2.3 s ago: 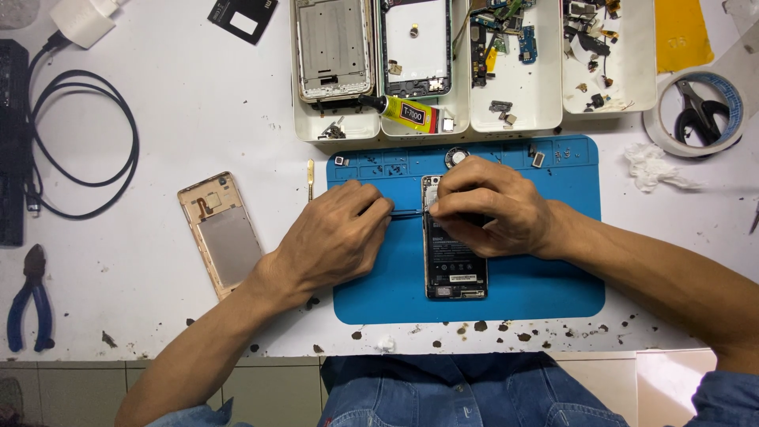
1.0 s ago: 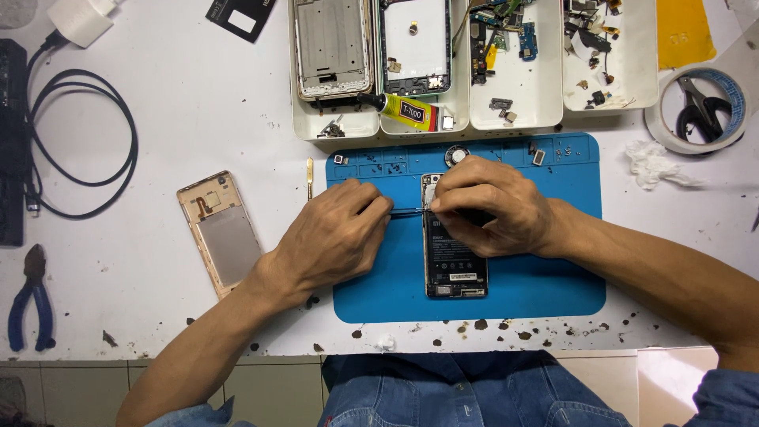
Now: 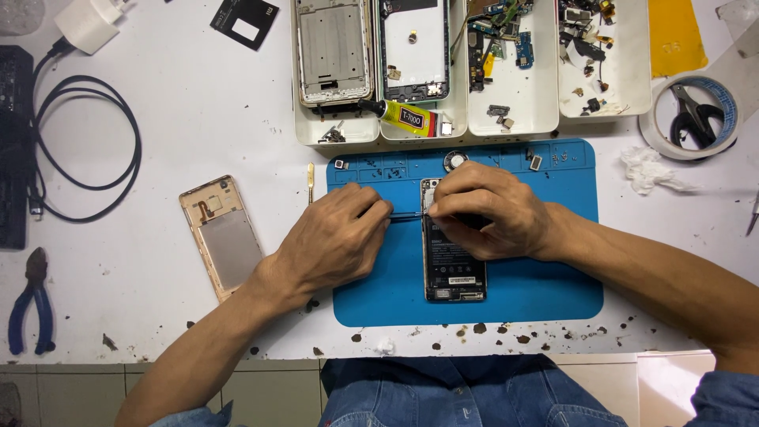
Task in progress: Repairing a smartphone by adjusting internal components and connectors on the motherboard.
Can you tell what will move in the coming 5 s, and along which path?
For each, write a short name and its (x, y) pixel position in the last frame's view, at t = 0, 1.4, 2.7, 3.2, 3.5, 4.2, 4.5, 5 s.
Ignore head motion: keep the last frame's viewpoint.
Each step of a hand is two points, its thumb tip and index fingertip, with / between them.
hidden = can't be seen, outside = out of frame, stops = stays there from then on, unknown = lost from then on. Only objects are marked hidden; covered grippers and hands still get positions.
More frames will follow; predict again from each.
small black precision screwdriver: (465, 218) (463, 220) (464, 190) (505, 184) (506, 178) (502, 210) stops
right hand: (434, 213)/(429, 213) (434, 216)/(428, 216) (465, 188)/(466, 177) (518, 168)/(523, 154) (515, 166)/(519, 148) (503, 197)/(499, 188) stops

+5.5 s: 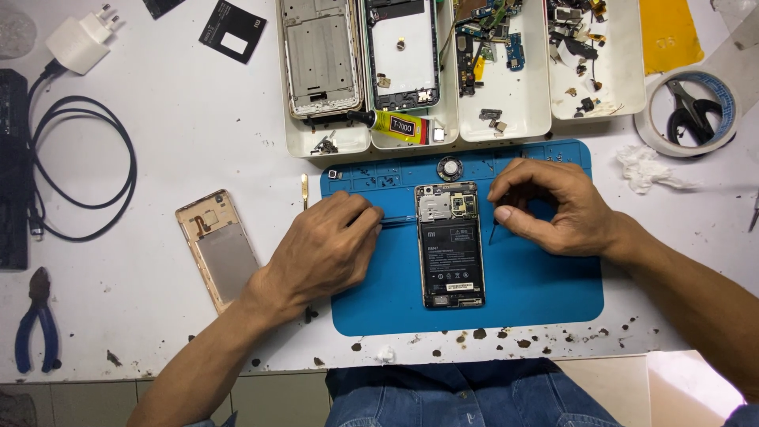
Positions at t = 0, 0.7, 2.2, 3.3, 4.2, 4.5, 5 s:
dark metal tweezers: (389, 222) (365, 189) (365, 185) (391, 220) (394, 227) (381, 236) (385, 191)
small black precision screwdriver: (496, 218) (495, 221) (496, 222) (521, 192) hidden hidden hidden
left hand: (378, 219)/(378, 226) (356, 192)/(356, 196) (347, 191)/(356, 188) (381, 221)/(384, 220) (382, 249)/(412, 217) (387, 238)/(400, 205) (382, 229)/(389, 197)
right hand: (497, 204)/(490, 197) (498, 205)/(491, 197) (497, 205)/(491, 198) (502, 196)/(489, 189) (495, 223)/(478, 206) (494, 229)/(476, 210) (499, 223)/(479, 208)

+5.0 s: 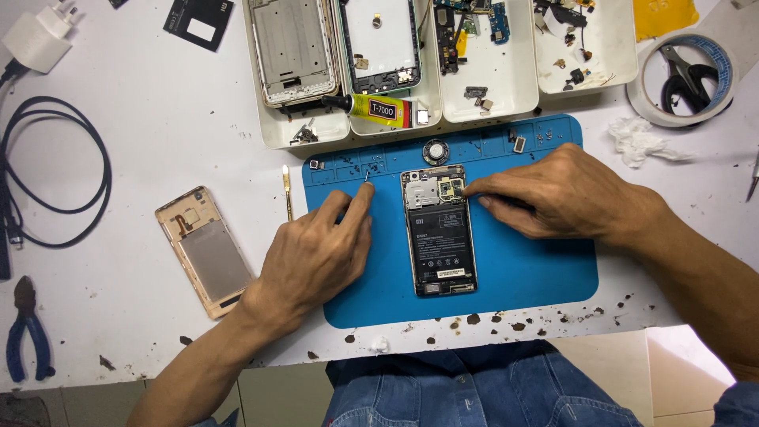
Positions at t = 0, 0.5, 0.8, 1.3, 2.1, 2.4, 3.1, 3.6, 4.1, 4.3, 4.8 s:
small black precision screwdriver: hidden hidden hidden hidden hidden (514, 135) (486, 166) (483, 168) (480, 182) stops
left hand: (367, 218)/(371, 185) (385, 228)/(403, 200) (388, 231)/(403, 203) (399, 239)/(411, 205) (406, 250)/(412, 206) stops
right hand: (488, 205)/(467, 192) (484, 215)/(458, 196) (479, 224)/(457, 197) (472, 226)/(453, 174) (507, 166)/(481, 153) (507, 153)/(501, 138) (496, 156)/(484, 143) (485, 163)/(485, 152) (480, 178)/(481, 166) stops

